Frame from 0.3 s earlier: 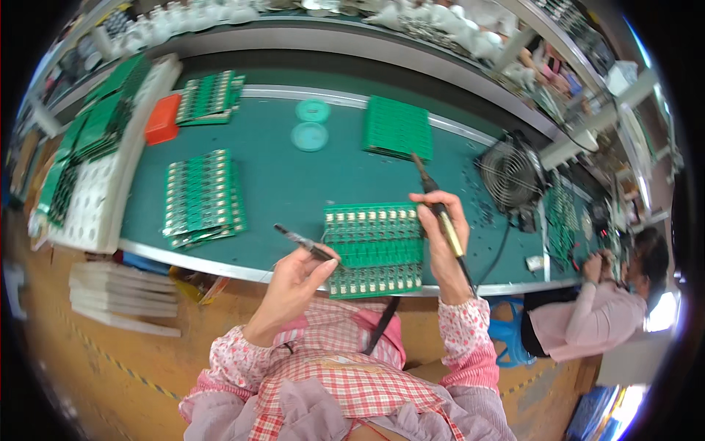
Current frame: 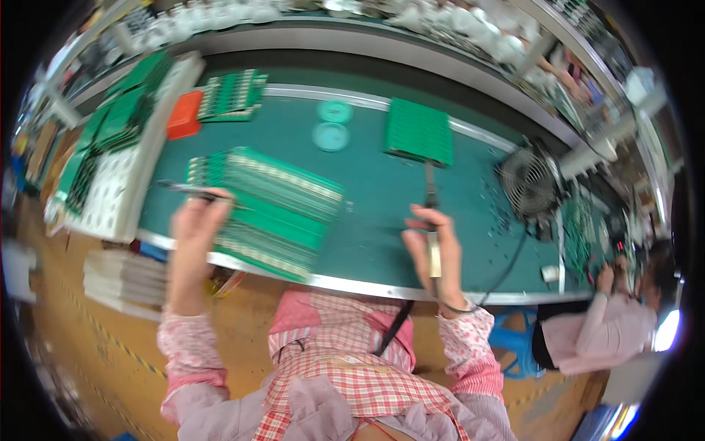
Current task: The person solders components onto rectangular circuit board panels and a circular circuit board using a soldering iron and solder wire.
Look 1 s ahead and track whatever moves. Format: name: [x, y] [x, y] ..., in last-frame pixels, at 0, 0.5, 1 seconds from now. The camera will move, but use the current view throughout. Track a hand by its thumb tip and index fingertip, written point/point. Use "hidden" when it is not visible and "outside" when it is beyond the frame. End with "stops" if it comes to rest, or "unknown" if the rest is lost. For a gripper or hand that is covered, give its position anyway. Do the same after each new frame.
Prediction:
green circuit board panel with components: [275, 214] [210, 190] [210, 190]
soldering iron with yellow handle: [433, 226] [478, 209] [451, 147]
black tweezers: [202, 193] [153, 163] [250, 248]
left hand: [221, 205]/[223, 198] [164, 168]/[167, 159] [262, 244]/[263, 231]
right hand: [404, 237]/[414, 214] [468, 220]/[466, 203] [431, 142]/[455, 123]

